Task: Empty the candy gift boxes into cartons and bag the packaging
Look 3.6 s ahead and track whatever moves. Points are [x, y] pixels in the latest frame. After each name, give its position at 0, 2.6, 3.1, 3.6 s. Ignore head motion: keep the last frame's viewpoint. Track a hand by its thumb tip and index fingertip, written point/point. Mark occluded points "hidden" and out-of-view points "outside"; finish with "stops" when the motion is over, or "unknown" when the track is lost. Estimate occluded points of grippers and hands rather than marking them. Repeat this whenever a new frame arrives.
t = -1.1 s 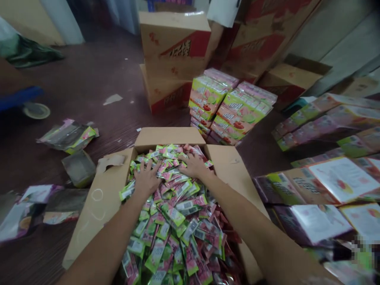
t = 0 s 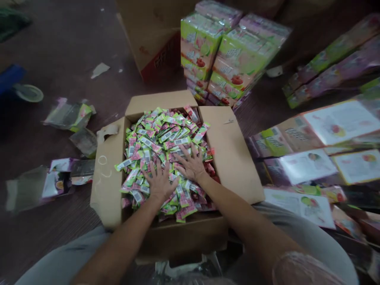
brown carton filled with green and pink candy: [172, 170] [163, 165] [163, 159] [159, 160]
pile of green and pink candy packets: [166, 162] [160, 138] stops
left hand: [176, 177]/[167, 162] [138, 180]/[118, 177] [138, 179]/[117, 177] unknown
right hand: [177, 167]/[175, 155] [205, 98]/[201, 105] unknown

